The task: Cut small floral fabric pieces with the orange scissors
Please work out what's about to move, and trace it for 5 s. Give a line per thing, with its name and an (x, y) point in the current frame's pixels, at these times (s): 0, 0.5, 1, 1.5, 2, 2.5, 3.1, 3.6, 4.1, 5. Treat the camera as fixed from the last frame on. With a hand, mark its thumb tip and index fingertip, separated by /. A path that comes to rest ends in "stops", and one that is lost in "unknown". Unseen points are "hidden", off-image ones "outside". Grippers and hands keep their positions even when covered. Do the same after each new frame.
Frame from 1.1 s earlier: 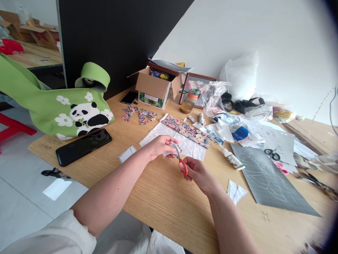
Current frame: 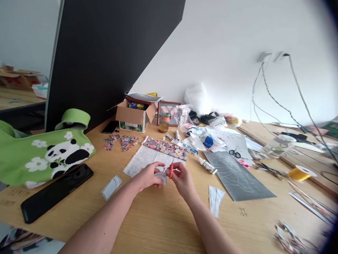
orange-handled scissors: (171, 169) (168, 172) (169, 170) (166, 174) (160, 179) (161, 176) stops
small pale fabric piece: (161, 176) (162, 177) (160, 171) (154, 164) stops
left hand: (163, 184)/(166, 167) (167, 182)/(166, 169) (165, 176)/(165, 166) (159, 163)/(154, 161) (158, 163)/(154, 158) (159, 163)/(154, 157) (160, 166)/(156, 158) stops
right hand: (166, 169)/(171, 169) (168, 173)/(171, 169) (167, 169)/(172, 168) (162, 172)/(165, 175) (156, 179)/(161, 185) (158, 178)/(162, 184) stops

